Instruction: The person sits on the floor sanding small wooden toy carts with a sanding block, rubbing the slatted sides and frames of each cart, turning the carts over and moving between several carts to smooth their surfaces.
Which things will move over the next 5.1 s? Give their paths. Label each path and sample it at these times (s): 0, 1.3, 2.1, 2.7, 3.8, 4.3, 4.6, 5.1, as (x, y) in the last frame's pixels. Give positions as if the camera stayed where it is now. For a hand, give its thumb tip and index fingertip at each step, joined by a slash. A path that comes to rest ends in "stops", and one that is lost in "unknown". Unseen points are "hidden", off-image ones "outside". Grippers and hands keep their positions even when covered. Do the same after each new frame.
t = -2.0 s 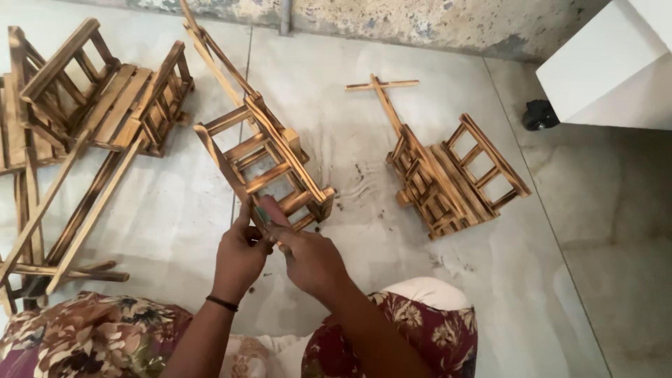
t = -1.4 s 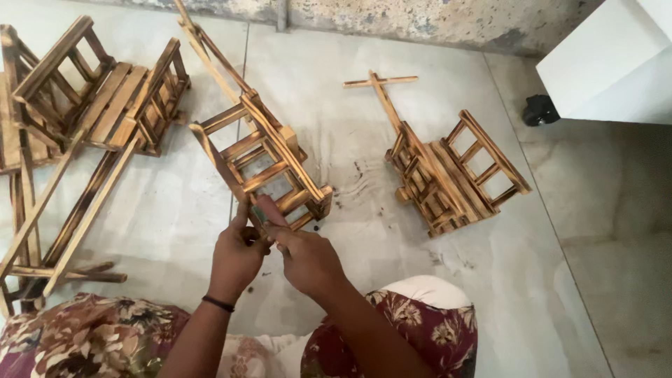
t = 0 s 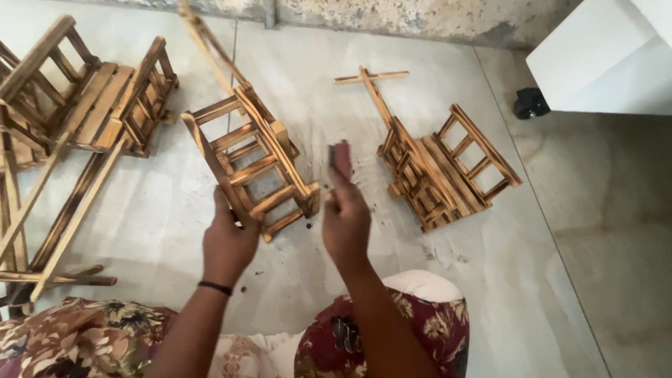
wooden toy cart: (250, 149) (296, 171) (294, 169) (274, 165) (290, 174) (293, 174) (292, 172) (289, 176)
red and green sanding block: (340, 163) (286, 195) (263, 216) (272, 200) (232, 236) (269, 200) (266, 202) (231, 237)
left hand: (262, 215)/(223, 185) (257, 239)/(212, 205) (254, 233)/(213, 191) (258, 238)/(203, 201) (242, 244)/(207, 204) stops
right hand: (326, 198)/(326, 168) (284, 225)/(275, 190) (284, 236)/(260, 209) (287, 238)/(253, 208) (269, 257)/(238, 226) (271, 245)/(245, 204) (270, 245)/(243, 212) (266, 253)/(237, 218)

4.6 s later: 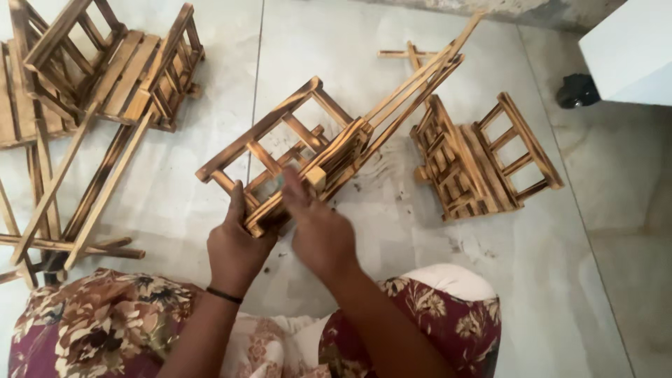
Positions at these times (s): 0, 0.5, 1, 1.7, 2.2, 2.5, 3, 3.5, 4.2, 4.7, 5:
red and green sanding block: (291, 183) (255, 215) (293, 177) (259, 210) (299, 178) (298, 171) (261, 203) (294, 167) (260, 205) (292, 169) (284, 183)
right hand: (293, 226)/(268, 191) (289, 234)/(262, 197) (294, 226)/(275, 198) (298, 233)/(265, 197) (302, 226)/(282, 202) (298, 221)/(280, 200) (297, 230)/(265, 197) (301, 227)/(278, 186) (286, 227)/(258, 194) (296, 226)/(280, 189) (296, 231)/(278, 205)

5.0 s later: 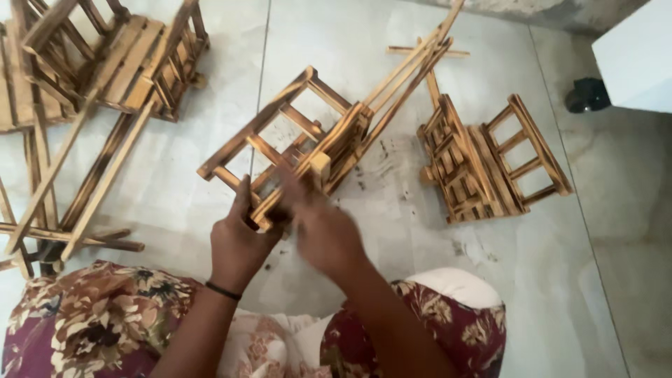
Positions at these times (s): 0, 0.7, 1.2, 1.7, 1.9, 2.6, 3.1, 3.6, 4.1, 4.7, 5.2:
red and green sanding block: (288, 178) (263, 200) (260, 200) (299, 166) (259, 199) (295, 162) (285, 168) (255, 198) (274, 174) (289, 164) (257, 197)
left hand: (284, 227)/(242, 177) (283, 227)/(242, 176) (283, 222)/(240, 176) (279, 223)/(239, 178) (282, 224)/(242, 175) (282, 221)/(240, 174) (280, 222)/(238, 172) (275, 222)/(236, 174) (280, 224)/(238, 173) (278, 222)/(238, 174) (273, 220)/(238, 176)
right hand: (298, 227)/(281, 200) (299, 229)/(274, 202) (299, 225)/(266, 195) (306, 212)/(282, 183) (287, 222)/(264, 185) (297, 213)/(280, 193) (301, 217)/(276, 183) (291, 222)/(259, 184) (300, 224)/(276, 179) (305, 219)/(278, 170) (286, 218)/(265, 186)

